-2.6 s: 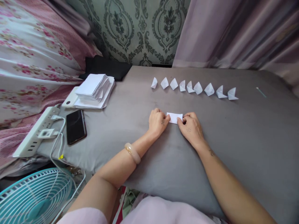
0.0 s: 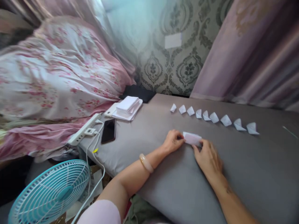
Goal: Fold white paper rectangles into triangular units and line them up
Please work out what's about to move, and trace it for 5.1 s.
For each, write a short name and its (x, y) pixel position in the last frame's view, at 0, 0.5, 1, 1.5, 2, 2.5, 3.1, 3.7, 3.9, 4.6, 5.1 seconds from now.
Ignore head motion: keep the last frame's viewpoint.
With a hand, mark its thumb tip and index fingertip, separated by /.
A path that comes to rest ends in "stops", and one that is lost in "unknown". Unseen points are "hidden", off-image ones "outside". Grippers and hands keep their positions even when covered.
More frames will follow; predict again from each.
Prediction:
white paper being folded: (192, 139) (189, 134) (184, 137) (184, 136) (184, 136) (184, 136) (184, 136) (185, 136) stops
left hand: (185, 141)/(184, 139) (182, 143)/(188, 136) (178, 146)/(182, 140) (181, 143)/(182, 144) (181, 141)/(181, 142) (180, 141)/(180, 143) (181, 141)/(179, 143) (180, 141)/(181, 140) (180, 140)/(186, 141) (181, 140)/(184, 139) (180, 138)/(177, 134)
right hand: (195, 145)/(199, 142) (195, 143)/(189, 142) (194, 148)/(186, 144) (191, 144)/(190, 145) (191, 141)/(192, 144) (190, 141)/(192, 145) (190, 140)/(192, 144) (190, 140)/(192, 144) (191, 140)/(194, 144) (182, 147)/(182, 142) (181, 148)/(185, 141)

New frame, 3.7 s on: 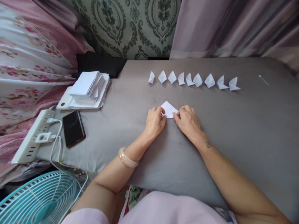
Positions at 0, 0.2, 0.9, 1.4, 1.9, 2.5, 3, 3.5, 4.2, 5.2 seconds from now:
left hand: (164, 117)/(165, 115) (164, 117)/(170, 115) (165, 116)/(168, 112) (164, 113)/(160, 109) (163, 117)/(163, 114) (161, 121)/(164, 116) (166, 116)/(164, 117) (164, 113)/(163, 115) stops
right hand: (175, 113)/(177, 116) (175, 113)/(178, 116) (166, 124)/(166, 117) (165, 125)/(169, 116) (170, 120)/(166, 114) (174, 123)/(166, 122) (179, 122)/(168, 121) (179, 122)/(169, 122) (181, 122)/(168, 119) (179, 121)/(168, 123)

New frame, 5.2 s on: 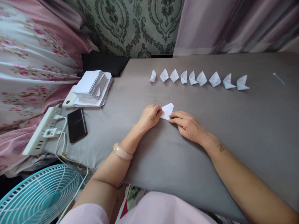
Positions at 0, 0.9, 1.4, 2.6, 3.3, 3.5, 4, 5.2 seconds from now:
left hand: (162, 112)/(162, 114) (162, 112)/(161, 113) (162, 112)/(161, 113) (172, 134)/(167, 119) (159, 113)/(159, 112) (163, 113)/(163, 108) (163, 115)/(163, 109) (162, 115)/(166, 109)
right hand: (178, 122)/(167, 123) (179, 121)/(166, 119) (175, 121)/(166, 121) (174, 123)/(163, 118) (170, 127)/(165, 124) (166, 123)/(165, 124) (168, 117)/(171, 106) (168, 118)/(171, 111)

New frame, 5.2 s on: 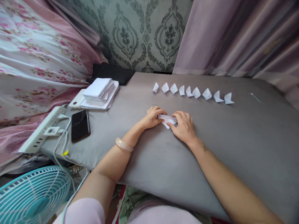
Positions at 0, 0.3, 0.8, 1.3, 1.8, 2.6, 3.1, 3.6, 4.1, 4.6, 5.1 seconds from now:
left hand: (164, 120)/(167, 115) (163, 120)/(165, 117) (163, 120)/(164, 118) (163, 120)/(164, 118) (163, 120)/(165, 118) (163, 120)/(167, 114) (163, 120)/(165, 117) (164, 119)/(164, 120) (160, 119)/(165, 121) (156, 123)/(163, 124) (161, 128)/(162, 128)
right hand: (169, 123)/(171, 117) (169, 123)/(171, 119) (169, 122)/(171, 117) (169, 123)/(171, 117) (169, 123)/(171, 118) (169, 123)/(171, 120) (170, 122)/(171, 117) (172, 120)/(170, 120) (177, 121)/(170, 121) (179, 125)/(172, 122) (168, 127)/(167, 121)

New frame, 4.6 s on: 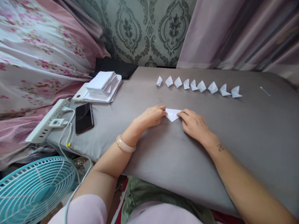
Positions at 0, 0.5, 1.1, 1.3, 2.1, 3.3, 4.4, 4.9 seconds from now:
left hand: (160, 116)/(166, 118) (165, 122)/(165, 122) (167, 111)/(166, 109) (165, 110)/(165, 110) (174, 111)/(171, 111) (167, 113)/(165, 114) (165, 111)/(161, 115) (166, 111)/(159, 114)
right hand: (183, 118)/(176, 116) (173, 120)/(171, 114) (180, 112)/(179, 113) (181, 113)/(180, 108) (181, 112)/(179, 112) (181, 115)/(181, 115) (183, 113)/(185, 117) (183, 113)/(186, 118)

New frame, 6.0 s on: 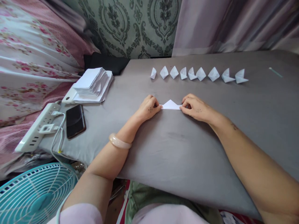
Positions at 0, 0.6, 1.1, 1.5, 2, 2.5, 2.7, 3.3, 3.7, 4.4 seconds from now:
white paper being folded: (171, 105) (174, 106) (170, 104) (169, 105) (172, 105) (176, 93) (186, 98) (177, 103) (175, 99) (175, 98)
left hand: (161, 107)/(159, 106) (162, 109)/(174, 108) (160, 109)/(170, 110) (155, 112)/(162, 113) (166, 109)/(166, 109) (169, 99)/(169, 102) (181, 101)/(178, 102) (178, 96)/(178, 95) stops
right hand: (181, 108)/(184, 110) (185, 107)/(184, 106) (173, 116)/(169, 107) (171, 116)/(170, 109) (184, 110)/(181, 112) (183, 97)/(180, 96) (185, 99)/(182, 103) (181, 103)/(185, 101) (178, 104)/(174, 99) (177, 103)/(172, 95)

